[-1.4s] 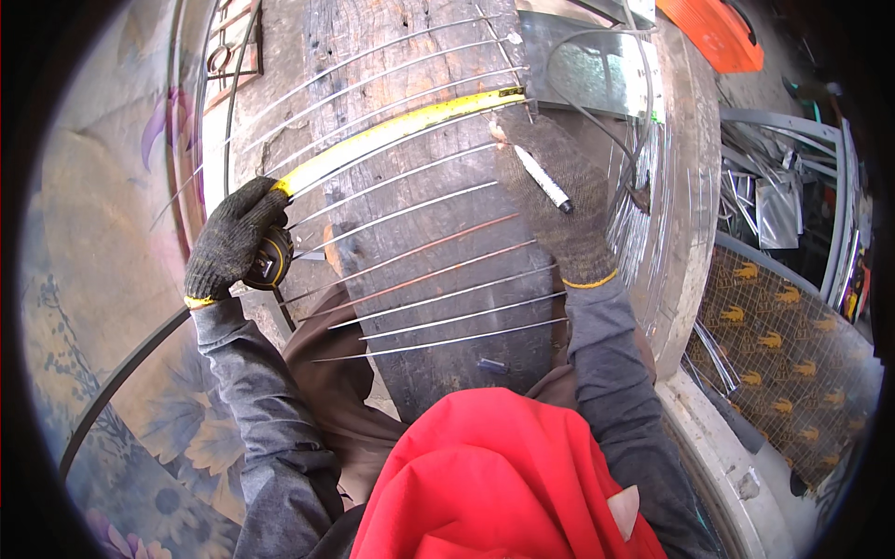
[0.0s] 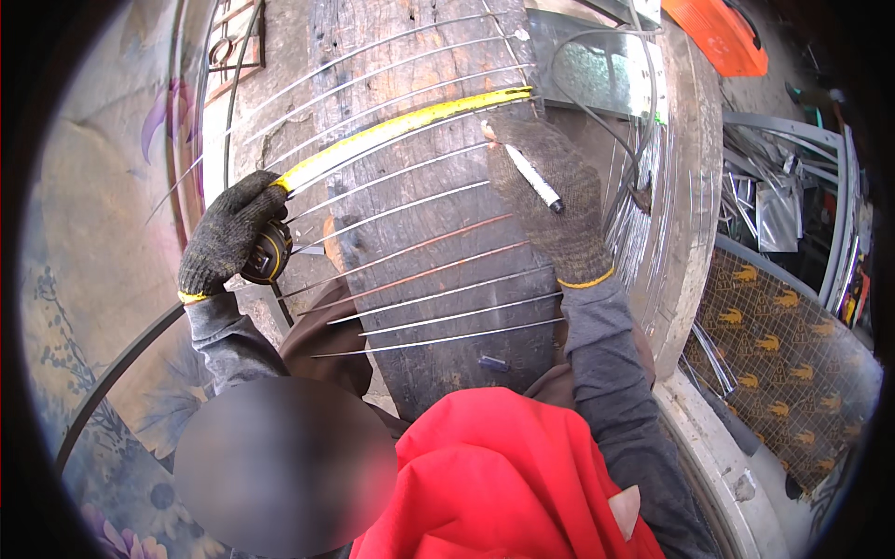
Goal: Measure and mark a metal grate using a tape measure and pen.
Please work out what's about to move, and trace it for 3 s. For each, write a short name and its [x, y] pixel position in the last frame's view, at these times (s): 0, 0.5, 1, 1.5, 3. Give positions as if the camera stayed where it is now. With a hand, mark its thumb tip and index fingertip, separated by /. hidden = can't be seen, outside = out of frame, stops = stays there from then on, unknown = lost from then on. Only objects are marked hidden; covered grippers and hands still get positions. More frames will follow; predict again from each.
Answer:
white marker pen with black end: [531, 175] [532, 174] [525, 179] [527, 176] [514, 186]
right hand: [493, 166]/[495, 131] [494, 161]/[496, 128] [488, 165]/[485, 137] [490, 163]/[490, 136] [475, 171]/[469, 140]

